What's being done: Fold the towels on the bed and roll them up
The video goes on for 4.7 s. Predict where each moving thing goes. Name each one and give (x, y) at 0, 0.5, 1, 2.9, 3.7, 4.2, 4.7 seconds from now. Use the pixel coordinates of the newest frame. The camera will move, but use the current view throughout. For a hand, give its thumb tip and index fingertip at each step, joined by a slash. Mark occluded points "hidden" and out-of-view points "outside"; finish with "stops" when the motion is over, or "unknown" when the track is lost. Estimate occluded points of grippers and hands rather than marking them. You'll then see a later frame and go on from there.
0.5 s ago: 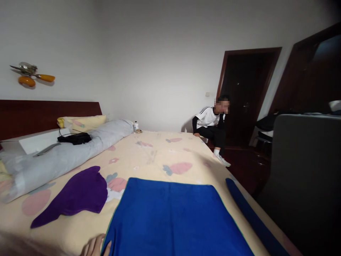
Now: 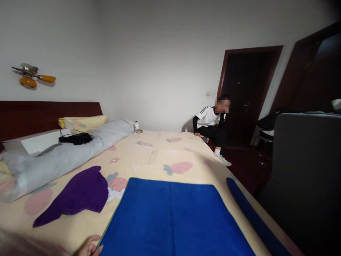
blue towel with green trim: hidden (173, 221) (171, 219) (173, 220) (172, 214) (173, 213) (182, 210)

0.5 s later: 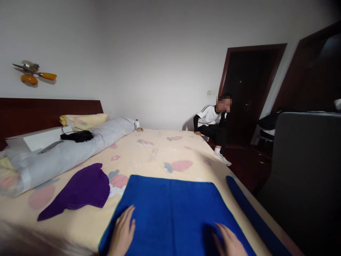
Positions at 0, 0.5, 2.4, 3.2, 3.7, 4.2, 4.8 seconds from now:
blue towel with green trim: (173, 216) (171, 214) (173, 215) (172, 210) (172, 209) (182, 206) (173, 189)
left hand: (131, 219)/(134, 207) (153, 192)/(153, 185) (112, 236)/(118, 220) (171, 182)/(172, 177) (175, 176)/(173, 173) (147, 157)/(147, 160) (131, 161)/(131, 157)

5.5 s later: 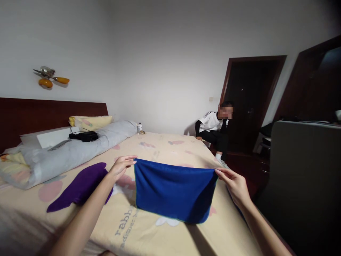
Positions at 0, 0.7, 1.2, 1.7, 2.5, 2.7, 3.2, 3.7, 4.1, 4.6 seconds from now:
blue towel with green trim: (174, 191) (175, 192) (172, 180) (170, 180) (170, 163) (170, 165) (169, 210) (168, 216) stops
left hand: (137, 161)/(137, 157) (140, 166)/(140, 163) (138, 154)/(136, 155) (137, 154)/(135, 155) (141, 144)/(139, 146) (137, 156)/(136, 157) (128, 223)/(128, 229) (137, 229)/(135, 234) (164, 232)/(165, 213) (151, 216)/(154, 203)
right hand: (216, 171)/(214, 168) (212, 174)/(213, 170) (211, 163)/(214, 168) (208, 162)/(211, 167) (202, 151)/(202, 153) (205, 164)/(204, 164) (213, 239)/(216, 250) unknown

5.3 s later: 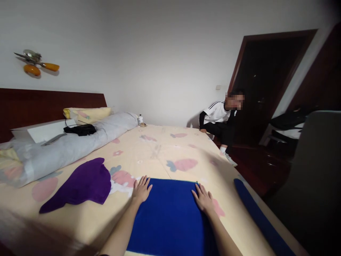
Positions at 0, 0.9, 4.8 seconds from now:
left hand: (150, 184)/(150, 177) (135, 232)/(138, 215) (131, 211)/(133, 209)
right hand: (193, 190)/(196, 183) (204, 245)/(201, 223) (213, 224)/(209, 224)

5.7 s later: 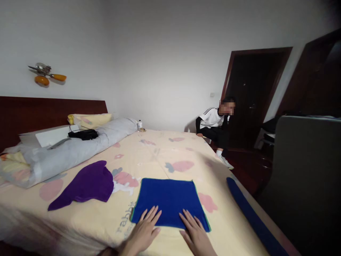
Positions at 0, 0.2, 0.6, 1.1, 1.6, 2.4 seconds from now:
left hand: (158, 230)/(163, 211) (141, 226)/(148, 211) (132, 220)/(144, 212) (129, 223)/(140, 219) (131, 214)/(137, 203) (139, 224)/(146, 209)
right hand: (182, 231)/(179, 214) (200, 232)/(196, 217) (203, 229)/(198, 222) (207, 230)/(202, 226) (207, 220)/(204, 219) (205, 231)/(197, 217)

